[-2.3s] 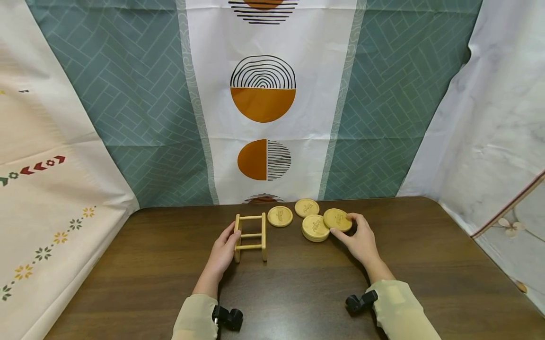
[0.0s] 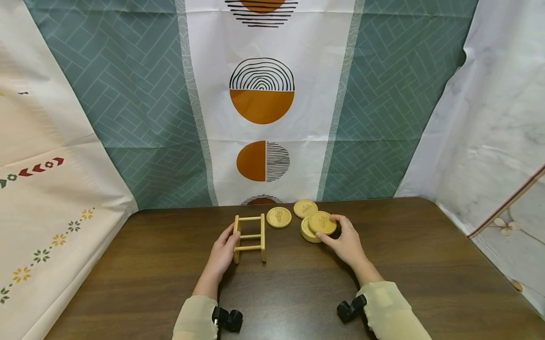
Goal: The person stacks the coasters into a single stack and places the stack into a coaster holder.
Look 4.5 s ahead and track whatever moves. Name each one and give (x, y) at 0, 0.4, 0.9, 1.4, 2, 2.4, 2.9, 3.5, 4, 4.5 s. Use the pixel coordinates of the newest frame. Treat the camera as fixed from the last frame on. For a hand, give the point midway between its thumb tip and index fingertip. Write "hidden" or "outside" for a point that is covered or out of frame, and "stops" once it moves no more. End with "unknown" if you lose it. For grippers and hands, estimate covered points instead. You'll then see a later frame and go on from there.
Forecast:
round bamboo coaster: (322, 223) (319, 224) (317, 224) (316, 224) (316, 224) (315, 224) (313, 226) (310, 228) stops
right hand: (322, 226) (319, 227) (317, 227) (316, 228) (315, 228) (317, 227) (316, 229) (313, 234) stops

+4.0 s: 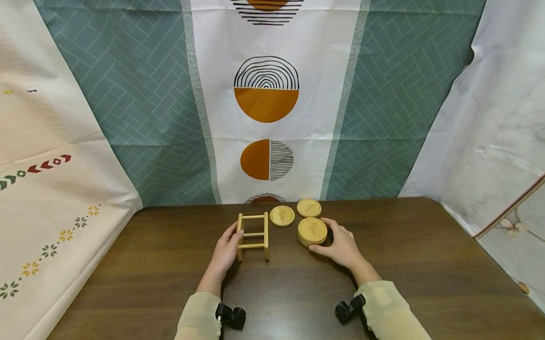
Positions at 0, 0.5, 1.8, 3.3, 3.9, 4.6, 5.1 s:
round bamboo coaster: (309, 208) (309, 208) (308, 208) (315, 213) (326, 219) (340, 229) (343, 231)
right hand: (313, 233) (314, 230) (319, 210) (324, 216) (335, 221) (343, 233) (340, 227)

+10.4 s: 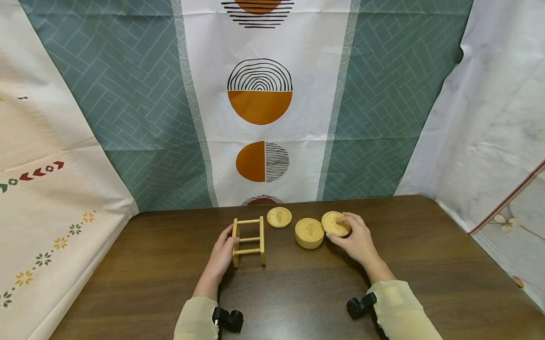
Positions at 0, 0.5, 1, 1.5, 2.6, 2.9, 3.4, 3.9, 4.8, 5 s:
round bamboo coaster: (336, 224) (334, 224) (331, 224) (326, 226) (315, 228) (313, 228) (310, 228) stops
right hand: (330, 229) (330, 231) (326, 228) (321, 229) (310, 232) (307, 232) (305, 232) (310, 227) unknown

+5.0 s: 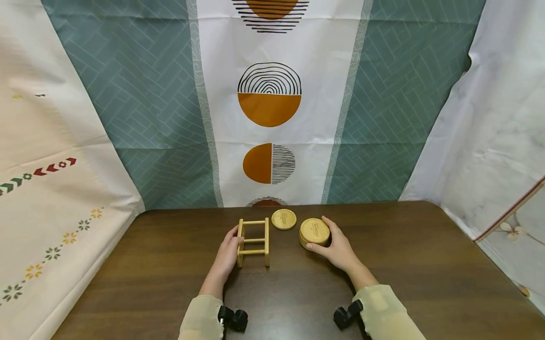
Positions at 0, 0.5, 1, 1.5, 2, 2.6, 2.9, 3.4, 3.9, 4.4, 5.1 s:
round bamboo coaster: (284, 219) (284, 219) (284, 219) (284, 219) (284, 219) (284, 219) (283, 219) (285, 220) (285, 224) (287, 228) (285, 230)
right hand: (313, 231) (310, 229) (304, 228) (299, 227) (290, 225) (284, 224) (282, 228) (282, 233) (282, 237) (282, 229) (282, 230)

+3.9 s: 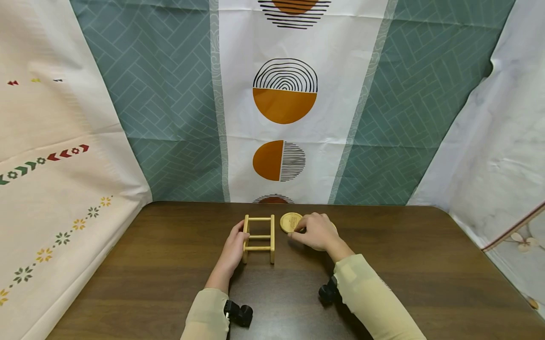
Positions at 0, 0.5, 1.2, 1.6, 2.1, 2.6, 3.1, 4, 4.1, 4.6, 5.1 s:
right hand: (289, 236) (289, 227) (290, 228) (289, 229) (289, 232) (290, 234) (290, 230) (292, 228) (292, 227) (293, 223) (298, 220)

